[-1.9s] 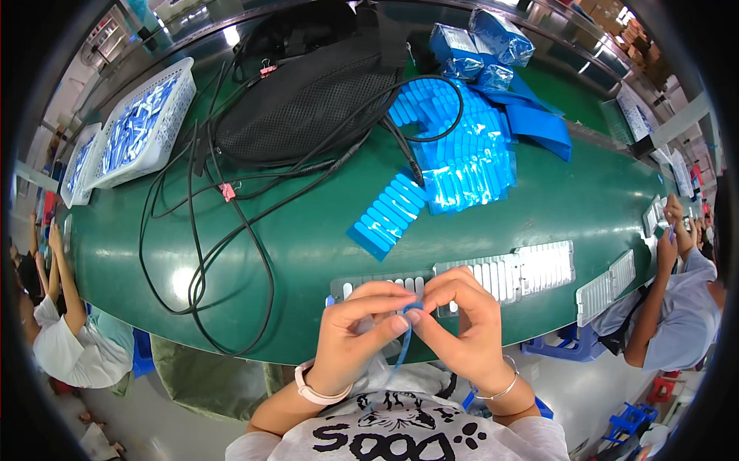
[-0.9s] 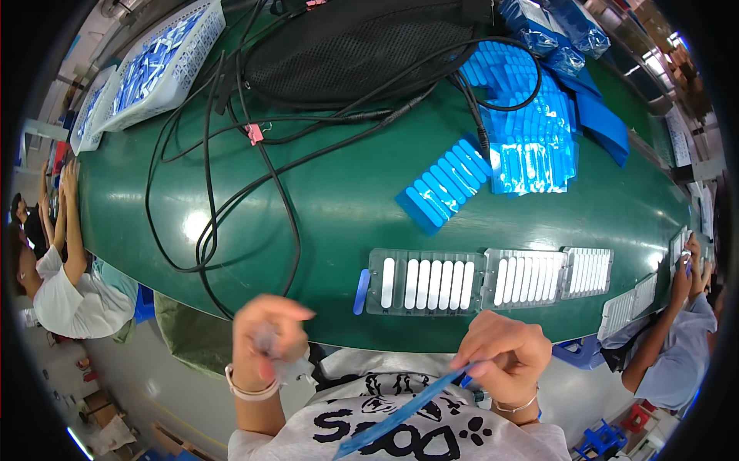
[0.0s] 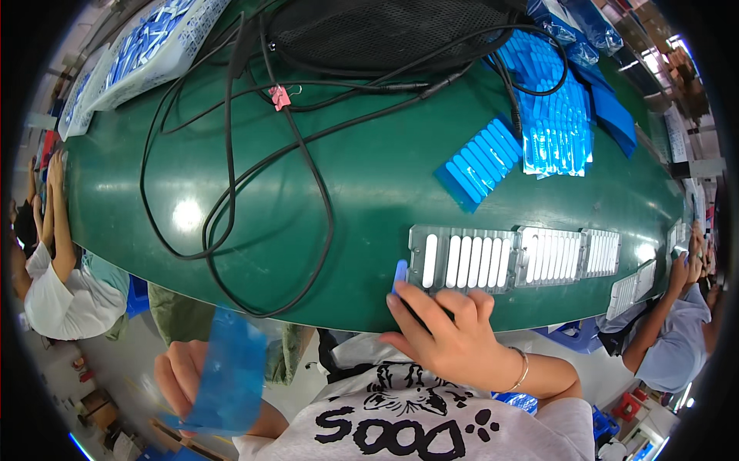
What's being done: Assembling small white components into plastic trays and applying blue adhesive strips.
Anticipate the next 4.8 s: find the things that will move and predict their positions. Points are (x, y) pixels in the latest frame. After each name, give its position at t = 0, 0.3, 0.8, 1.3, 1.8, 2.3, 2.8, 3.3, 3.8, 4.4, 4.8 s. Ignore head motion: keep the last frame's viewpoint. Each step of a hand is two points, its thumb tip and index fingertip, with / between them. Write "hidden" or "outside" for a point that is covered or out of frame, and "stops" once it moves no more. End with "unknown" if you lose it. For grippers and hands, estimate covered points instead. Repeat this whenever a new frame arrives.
blue adhesive film sheet: (229, 375) (243, 377) (283, 381) (412, 361) (446, 403) (459, 274) (454, 266) stops
small white and blue oblong piece: (400, 277) (403, 309) (451, 287) (438, 263) stops
crumpled clear backing film: hidden hidden hidden hidden hidden (357, 288) (361, 276) (360, 278) (360, 282) (370, 280) (371, 278)
left hand: (192, 439)/(191, 415) (195, 437)/(192, 412) (216, 437)/(215, 419) (347, 426)/(345, 408) (375, 401)/(371, 384) (397, 279)/(376, 290) (400, 268)/(383, 280) (399, 266)/(382, 279) (398, 266)/(381, 278) (403, 266)/(387, 272) (403, 265)/(386, 270)
right hand: (395, 336)/(404, 302) (420, 348)/(411, 329) (467, 280)/(472, 270) (450, 251)/(453, 242) (545, 355)/(472, 329) (503, 296)/(542, 265) (495, 292)/(534, 270) (510, 284)/(528, 262) (511, 287)/(518, 254) (447, 327)/(446, 272) (433, 344)/(428, 275)

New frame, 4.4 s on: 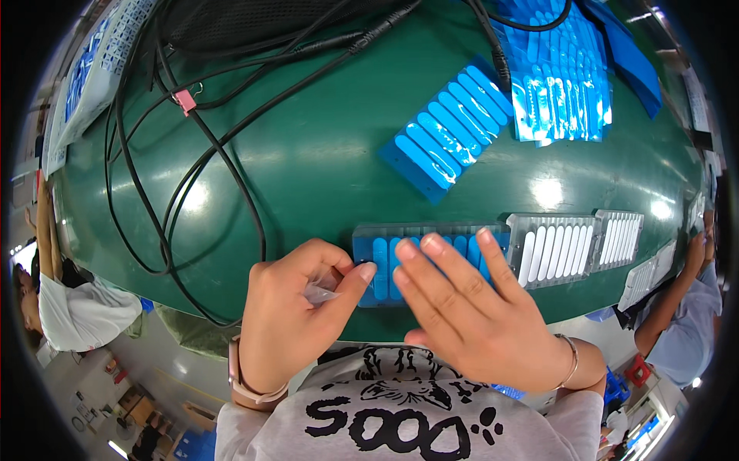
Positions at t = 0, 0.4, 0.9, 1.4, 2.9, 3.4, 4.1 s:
blue adhesive film sheet: (427, 265) (429, 265) (429, 268) (431, 263) (428, 264) (428, 282) (403, 279)
small white and blue oblong piece: (392, 269) (392, 269) (392, 269) (392, 269) (392, 269) (401, 292) (368, 284)
crumpled clear backing film: (322, 289) (323, 287) (323, 289) (324, 280) (316, 288) (308, 292) (287, 294)
left hand: (361, 269)/(342, 277) (359, 269)/(341, 275) (361, 275)/(344, 286) (364, 265)/(341, 275) (360, 271)/(340, 281) (361, 286)/(328, 304) (333, 282)/(303, 302)
right hand: (415, 338)/(412, 277) (402, 354)/(392, 277) (415, 361)/(410, 276) (408, 376)/(396, 271) (494, 361)/(494, 266) (507, 312)/(523, 242) (479, 283)/(482, 259)

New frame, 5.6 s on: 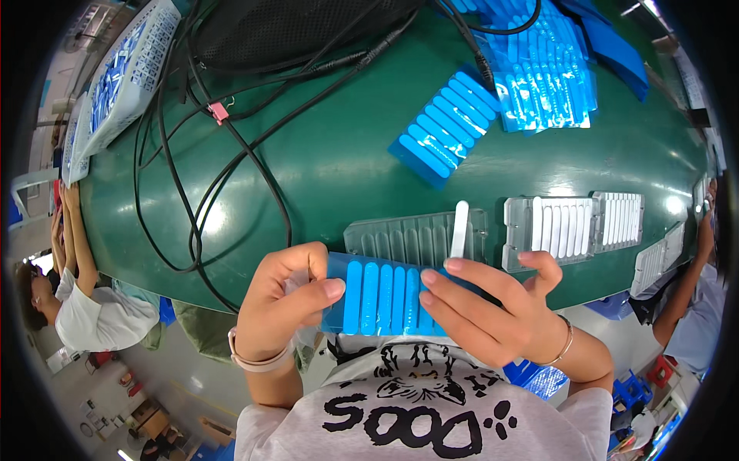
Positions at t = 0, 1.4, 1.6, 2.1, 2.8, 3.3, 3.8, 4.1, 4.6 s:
blue adhesive film sheet: (387, 298) (448, 302) (436, 325) (386, 298) (392, 272) (423, 276) (424, 278) (425, 280) (421, 284)
small white and blue oblong piece: (460, 229) (460, 229) (460, 229) (460, 229) (466, 249) (436, 267) stops
crumpled clear backing film: (298, 288) (301, 307) (347, 301) (307, 294) (344, 305) (366, 311) (368, 317) stops
left hand: (340, 280)/(306, 293) (304, 287)/(341, 246) (412, 349)/(417, 234) (371, 302)/(370, 290) (372, 282)/(375, 259) (406, 294)/(393, 247) (407, 296)/(395, 247) (407, 298)/(397, 251) (407, 305)/(399, 256)
right hand: (454, 308)/(445, 302) (461, 323)/(460, 319) (462, 341)/(455, 331) (501, 257)/(505, 217) (487, 263)/(477, 238) (466, 273)/(505, 262) (459, 273)/(519, 269) (458, 275)/(518, 277) (455, 272)/(517, 278)

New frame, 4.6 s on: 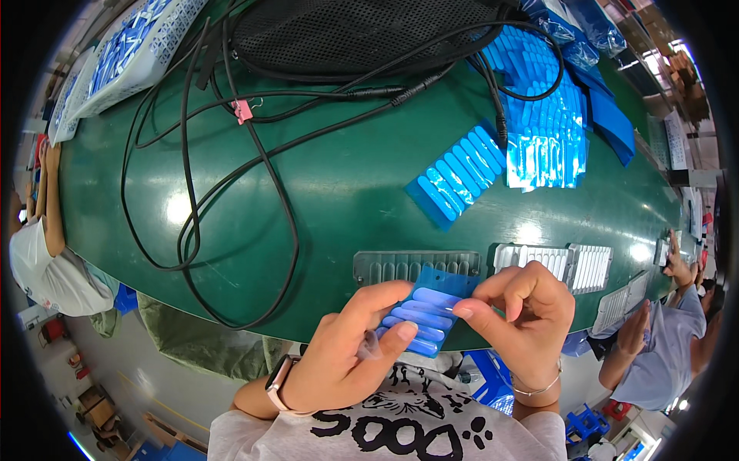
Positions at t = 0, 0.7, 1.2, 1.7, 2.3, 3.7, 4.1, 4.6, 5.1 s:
blue adhesive film sheet: (425, 313) (430, 324) (466, 296) (611, 143) (565, 126) (566, 255) (578, 275) (543, 293) (549, 288)
small white and blue oblong piece: (439, 300) (433, 310) (468, 275) hidden hidden hidden hidden hidden hidden
crumpled clear backing film: (369, 345) (361, 351) (377, 328) (360, 290) (367, 308) hidden (489, 293) hidden hidden
blue film sheet with oblong pieces: hidden hidden (556, 169) (556, 169) (556, 169) (556, 169) (556, 169) (570, 197) (588, 216)
left hand: (409, 331)/(406, 287) (401, 338)/(403, 300) (422, 338)/(418, 308) (392, 257)/(387, 249) (361, 237)/(372, 251) (496, 269)/(534, 265) (521, 283)/(537, 268) (503, 295)/(526, 289) (511, 298)/(526, 296)
right hand: (457, 306)/(509, 314) (470, 304)/(506, 301) (503, 290)/(494, 284) (616, 158)/(621, 151) (599, 142)/(598, 147) (573, 271)/(584, 273) (580, 231)/(590, 208) (577, 231)/(584, 210) (582, 248)/(596, 244)

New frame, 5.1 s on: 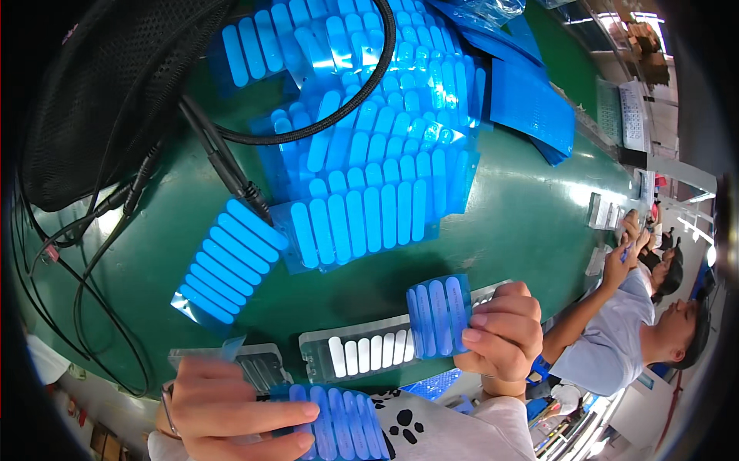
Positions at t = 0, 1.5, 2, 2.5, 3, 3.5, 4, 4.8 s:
blue adhesive film sheet: (337, 424) (390, 381) (383, 268) stops
blue adhesive film sheet: hidden hidden (556, 119) (529, 92) (581, 108) (658, 258) (613, 357) (507, 377)
clear plastic slotted tray: (237, 369) (237, 369) (237, 369) (237, 369) (312, 429) (554, 340) (546, 306) (546, 306)
crumpled clear backing film: hidden (292, 417) (248, 288) (186, 406) hidden hidden hidden (224, 369)
left hand: (283, 433)/(294, 438) (360, 428)/(371, 397) (310, 282)/(279, 246) (236, 402)/(200, 363) (318, 439)/(294, 403) (527, 350)/(536, 319) (514, 326)/(509, 290) (314, 376)/(319, 354)
right hand: (449, 321)/(463, 332) (459, 314)/(477, 306) (497, 212)/(511, 214) (575, 122)/(569, 126) (629, 141)/(616, 127) (677, 287)/(672, 266) (618, 365)/(615, 364) (538, 391)/(524, 374)

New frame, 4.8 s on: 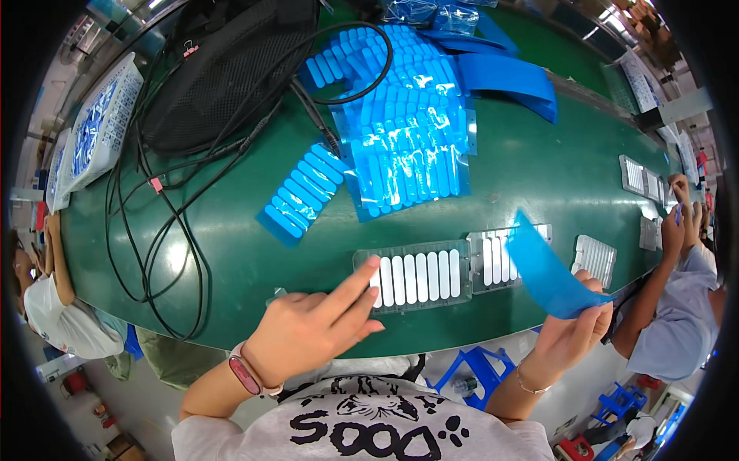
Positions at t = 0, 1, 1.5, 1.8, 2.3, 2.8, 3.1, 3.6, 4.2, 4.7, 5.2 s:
blue adhesive film sheet: (545, 274) (445, 383) (422, 357) (415, 323) (397, 319) (404, 301) (414, 353) (414, 294) (421, 287) (417, 273) (418, 271)
crumpled clear backing film: (277, 297) (360, 336) (300, 343) (268, 346) (304, 330) (300, 330) (296, 353) (302, 314) (313, 308) (309, 301) (308, 297)
left hand: (361, 325)/(368, 290) (420, 354)/(425, 321) (328, 353)/(322, 342) (199, 317)/(218, 308) (347, 344)/(339, 337) (352, 338)/(342, 333) (356, 368)/(351, 355) (348, 305)/(349, 291) (354, 298)/(349, 303) (349, 288)/(343, 295) (349, 285)/(341, 293)
right hand: (595, 312)/(577, 306) (415, 338)/(427, 322) (470, 340)/(486, 331) (488, 341)/(506, 330) (455, 333)/(461, 318) (453, 317)/(477, 285) (449, 334)/(455, 320) (473, 301)/(492, 285) (473, 301)/(492, 298) (471, 288)/(498, 289) (469, 291)/(500, 289)

